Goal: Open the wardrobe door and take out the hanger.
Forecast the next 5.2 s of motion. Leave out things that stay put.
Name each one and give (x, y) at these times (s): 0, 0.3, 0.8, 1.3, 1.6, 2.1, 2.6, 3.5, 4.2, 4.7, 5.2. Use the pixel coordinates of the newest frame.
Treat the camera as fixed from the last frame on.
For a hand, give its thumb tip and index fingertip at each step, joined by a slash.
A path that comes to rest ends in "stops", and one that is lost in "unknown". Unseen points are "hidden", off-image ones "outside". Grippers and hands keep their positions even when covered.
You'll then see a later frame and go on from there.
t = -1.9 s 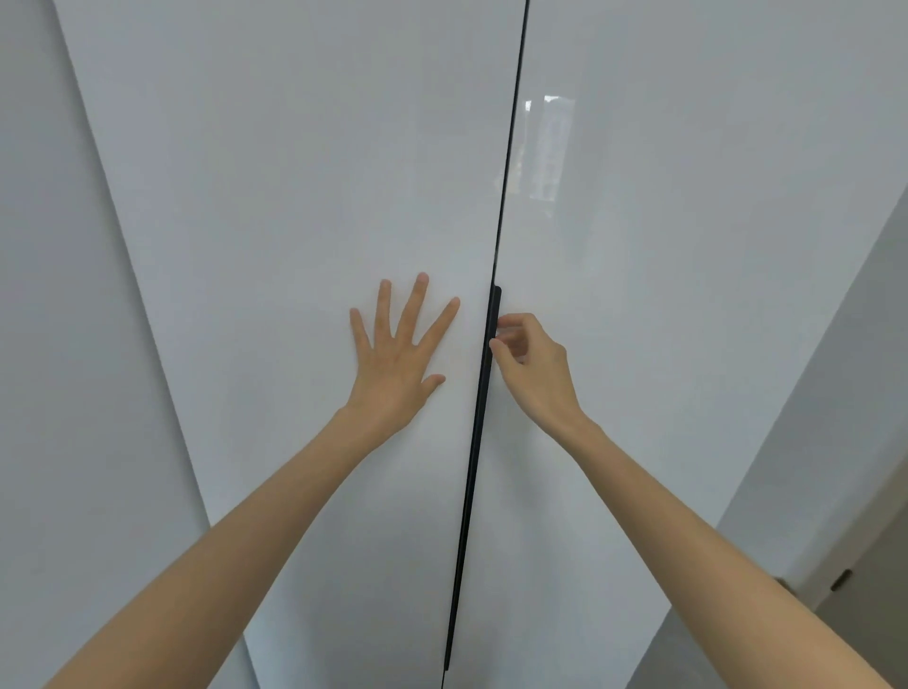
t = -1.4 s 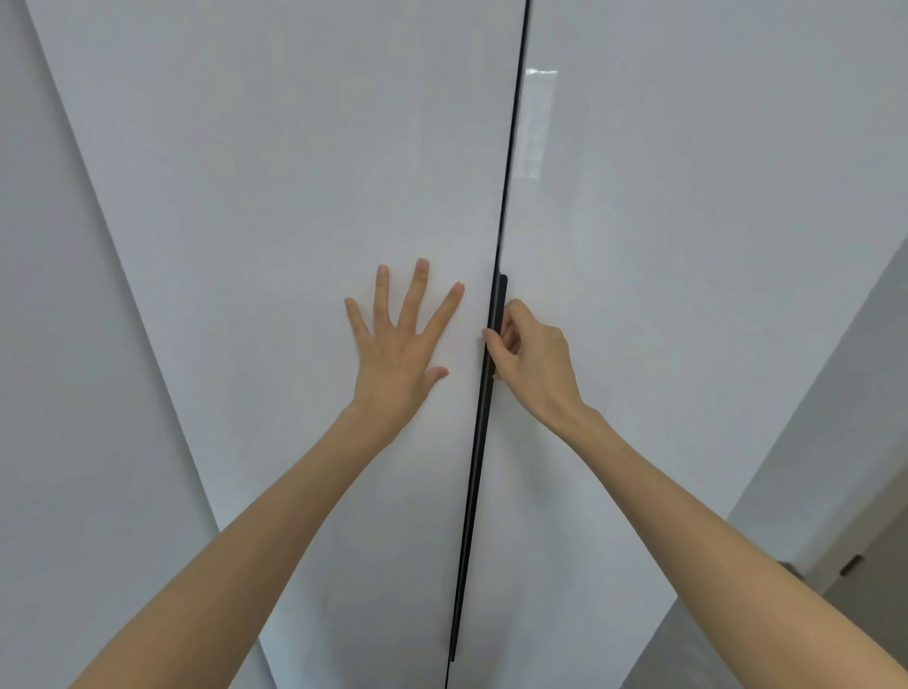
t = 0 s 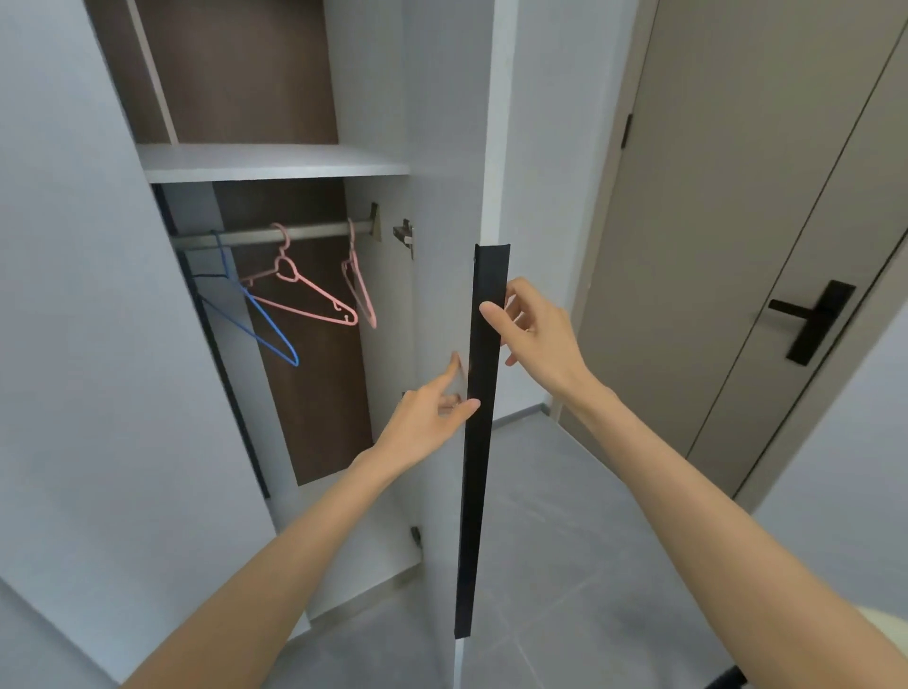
white wardrobe door with long black handle: (451, 327) (467, 324) (462, 326) (470, 333) stops
plain white wardrobe door: (99, 369) (99, 369) (99, 369) (99, 369) (99, 369) (99, 369) (40, 315) (39, 406) outside outside outside
left hand: (480, 399)/(455, 351) (528, 389)/(493, 343) (518, 388)/(501, 351) (289, 426)/(276, 392) (160, 421)/(141, 389) (116, 372)/(79, 321) (151, 378)/(95, 325) (205, 422)/(94, 402) (52, 563)/outside outside outside
right hand: (484, 299)/(499, 310) (541, 294)/(543, 294) (568, 318)/(569, 303) (395, 363)/(385, 354) (290, 380)/(285, 367) (189, 336)/(213, 307) (193, 338)/(198, 333) (204, 400)/(139, 394) (28, 458)/outside outside outside

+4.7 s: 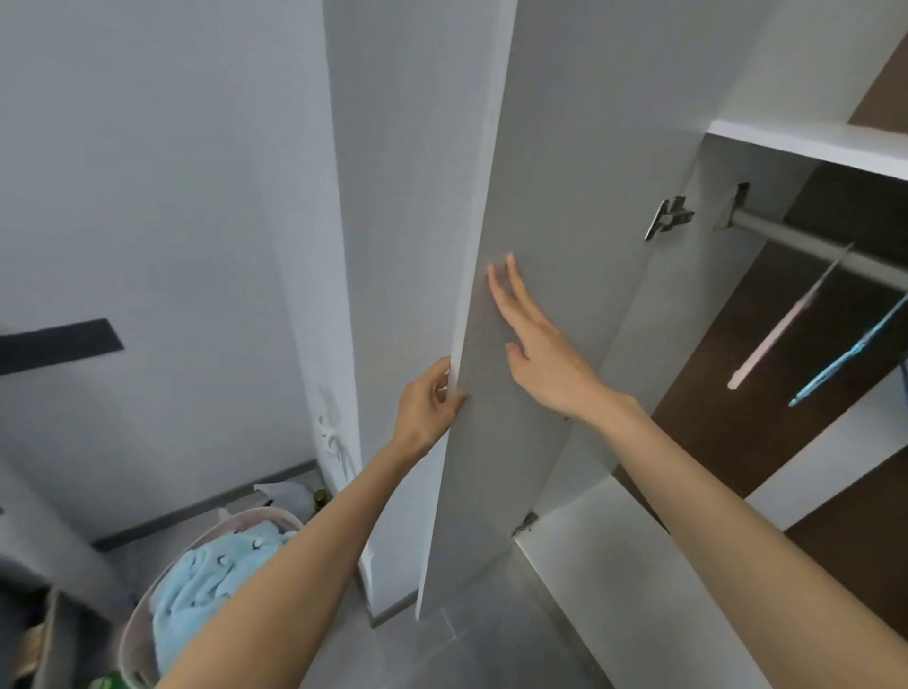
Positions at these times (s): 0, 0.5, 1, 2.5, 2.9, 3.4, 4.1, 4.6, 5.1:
plain white wardrobe door: (546, 313) (545, 314) (515, 282) stops
pale pink plastic hanger: (787, 321) (787, 321) (787, 321) (799, 304) (801, 286) (770, 318) (654, 473) (504, 584) outside
left hand: (466, 395)/(474, 371) (449, 370)/(448, 343) (509, 377)/(514, 340) (781, 302)/(785, 315) (768, 286)/(774, 299) (722, 318)/(739, 333) (642, 516)/(634, 518) (434, 593)/(459, 563) (328, 650)/(378, 609)
right hand: (520, 346)/(490, 265) (501, 335)/(475, 259) (628, 358)/(604, 321) (846, 352)/(846, 332) (849, 350)/(854, 329) (839, 346)/(847, 320) (688, 433)/(675, 433) (547, 535)/(525, 540) outside

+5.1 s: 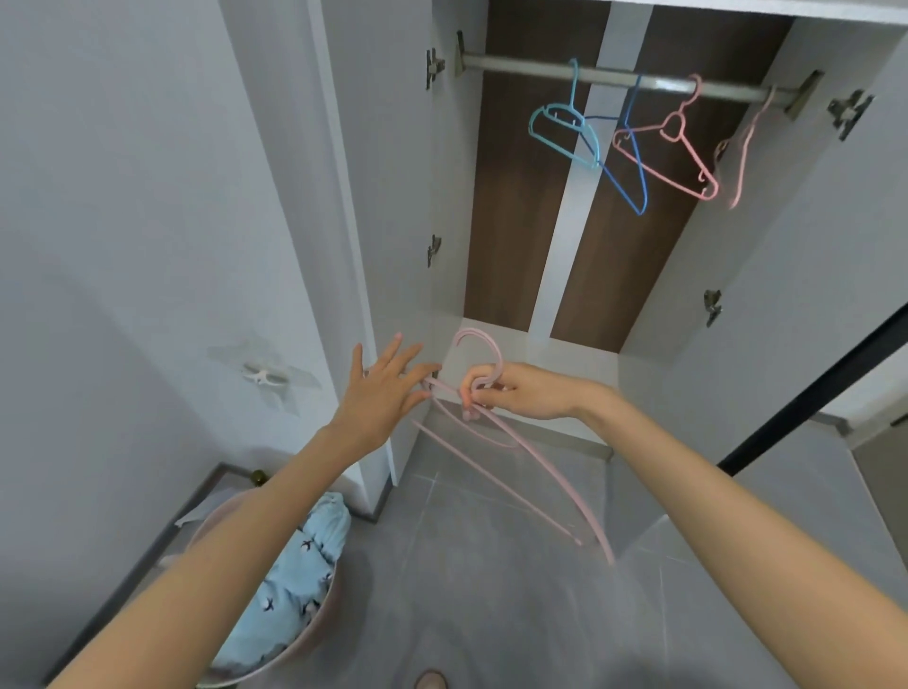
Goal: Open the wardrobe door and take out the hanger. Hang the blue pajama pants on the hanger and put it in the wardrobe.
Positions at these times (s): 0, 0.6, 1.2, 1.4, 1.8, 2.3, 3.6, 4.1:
pale pink plastic hanger: (497, 443) (449, 563) (309, 516) (286, 505) (296, 505) (338, 519) (212, 525) (333, 520)
light blue pajama pants: (295, 568) (295, 568) (295, 568) (295, 568) (295, 568) (284, 560) (140, 634) outside
left hand: (427, 390)/(434, 363) (366, 531)/(367, 538) (158, 532)/(167, 516) (146, 529)/(153, 517) (212, 535)/(220, 523) (319, 531)/(312, 514) (95, 490)/(110, 483) (160, 566)/(129, 550)
right hand: (469, 393)/(467, 410) (409, 525)/(402, 527) (296, 485)/(293, 504) (277, 478)/(269, 498) (291, 488)/(289, 506) (338, 511)/(341, 526) (153, 556)/(202, 488) (313, 540)/(317, 508)

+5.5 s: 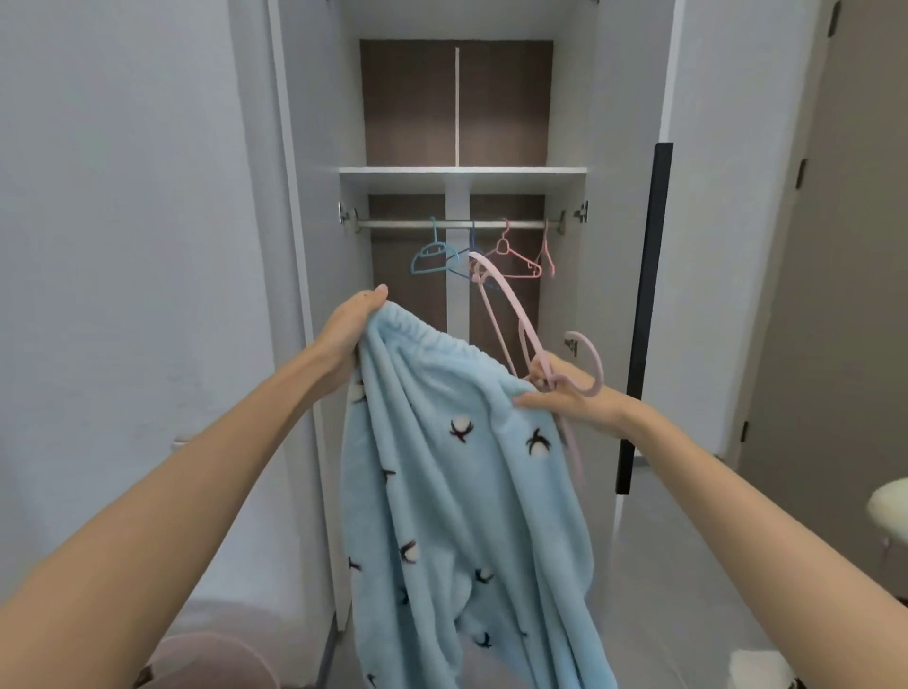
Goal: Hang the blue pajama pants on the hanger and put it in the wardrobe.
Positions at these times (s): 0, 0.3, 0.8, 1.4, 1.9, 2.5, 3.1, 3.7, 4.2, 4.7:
pale pink plastic hanger: (532, 355) (547, 385) (534, 418) (511, 393) (485, 345) (398, 353) (395, 392) (393, 369) (400, 349) (411, 349)
light blue pajama pants: (461, 511) (401, 532) (387, 543) (401, 547) (371, 548) (336, 578) (365, 577) (399, 578) (427, 563) (426, 558)
left hand: (388, 285)/(390, 307) (429, 312)/(421, 343) (432, 319)/(418, 353) (451, 303)/(456, 303) (405, 310)/(390, 310) (304, 333)/(312, 337) (309, 382)/(312, 387) (312, 366)/(318, 378) (263, 362)/(252, 381) (328, 324)/(344, 364)
right hand: (514, 403)/(544, 387) (532, 356)/(532, 370) (502, 375)/(512, 408) (491, 344)/(491, 376) (497, 360)/(518, 373) (465, 523)/(486, 528) (484, 400)/(483, 398) (479, 372)/(484, 390) (487, 348)/(464, 335) (495, 361)/(463, 352)

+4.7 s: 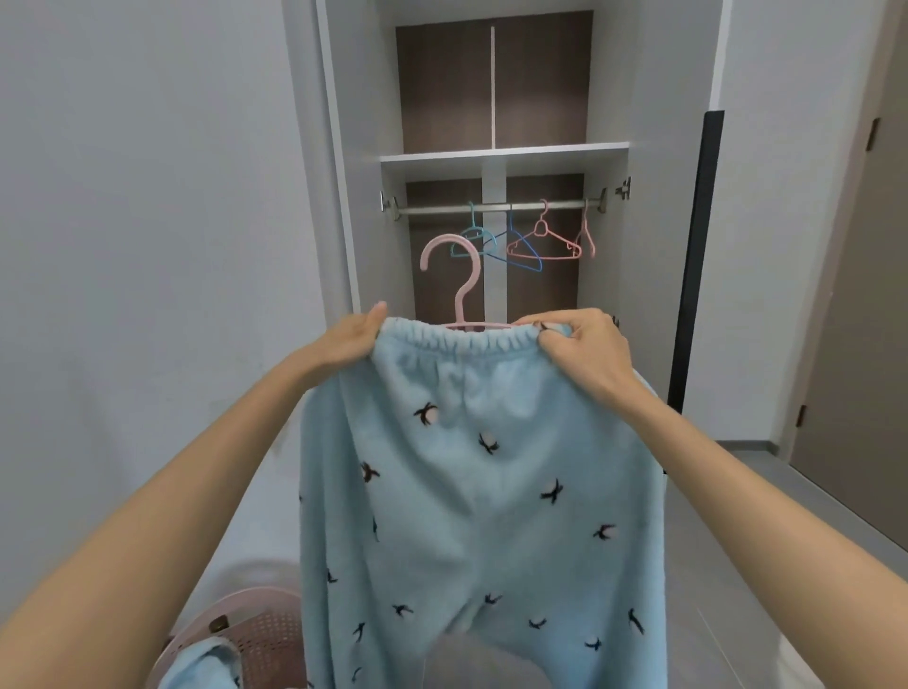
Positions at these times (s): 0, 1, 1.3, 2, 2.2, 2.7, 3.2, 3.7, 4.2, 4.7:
pale pink plastic hanger: (463, 324) (473, 280) (489, 115) (486, 194) (474, 199) (453, 198) (440, 196) (442, 205) (436, 217) (437, 216)
light blue pajama pants: (482, 511) (473, 425) (494, 281) (500, 347) (497, 338) (471, 307) (446, 300) (437, 295) (441, 308) (445, 309)
left hand: (387, 302)/(400, 339) (438, 293)/(433, 294) (448, 128)/(444, 130) (451, 210)/(446, 212) (445, 214)/(443, 217) (434, 211)/(428, 211) (421, 209)/(422, 210) (433, 222)/(429, 223) (435, 238)/(431, 231) (433, 233)/(429, 235)
right hand: (543, 333)/(513, 325) (500, 279)/(524, 290) (520, 109)/(544, 118) (516, 191)/(522, 195) (497, 188)/(502, 197) (465, 196)/(465, 196) (435, 209)/(432, 210) (433, 219)/(431, 214) (433, 234)/(427, 235) (439, 228)/(442, 226)

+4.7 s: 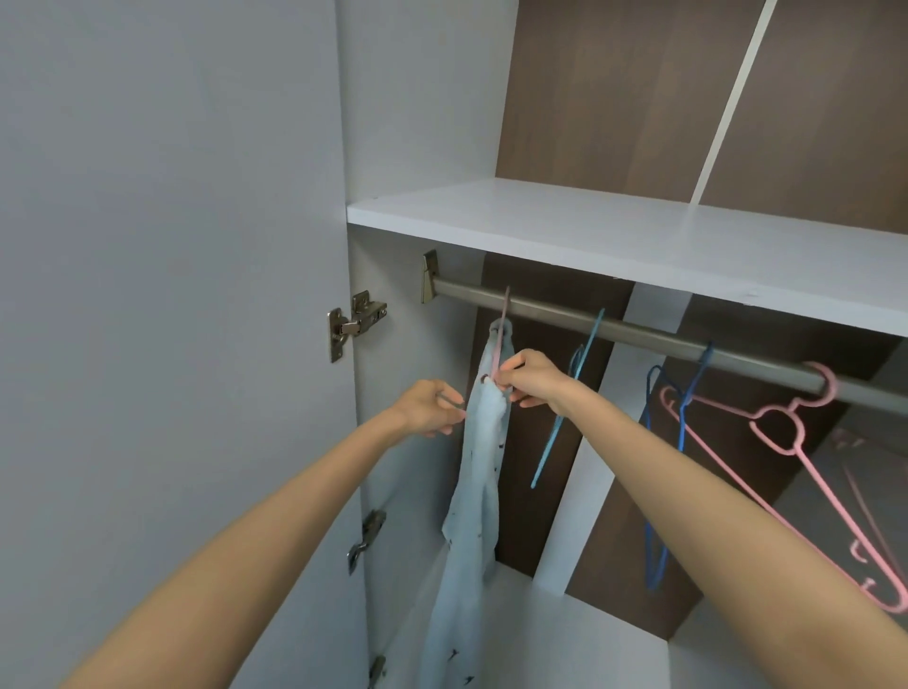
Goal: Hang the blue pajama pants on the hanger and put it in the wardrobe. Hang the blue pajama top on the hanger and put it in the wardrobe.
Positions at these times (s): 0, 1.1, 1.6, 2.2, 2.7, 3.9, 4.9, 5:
light blue pajama pants: (471, 526) outside stops
left hand: (464, 413)/(461, 403) outside unknown
right hand: (496, 375)/(501, 380) outside unknown

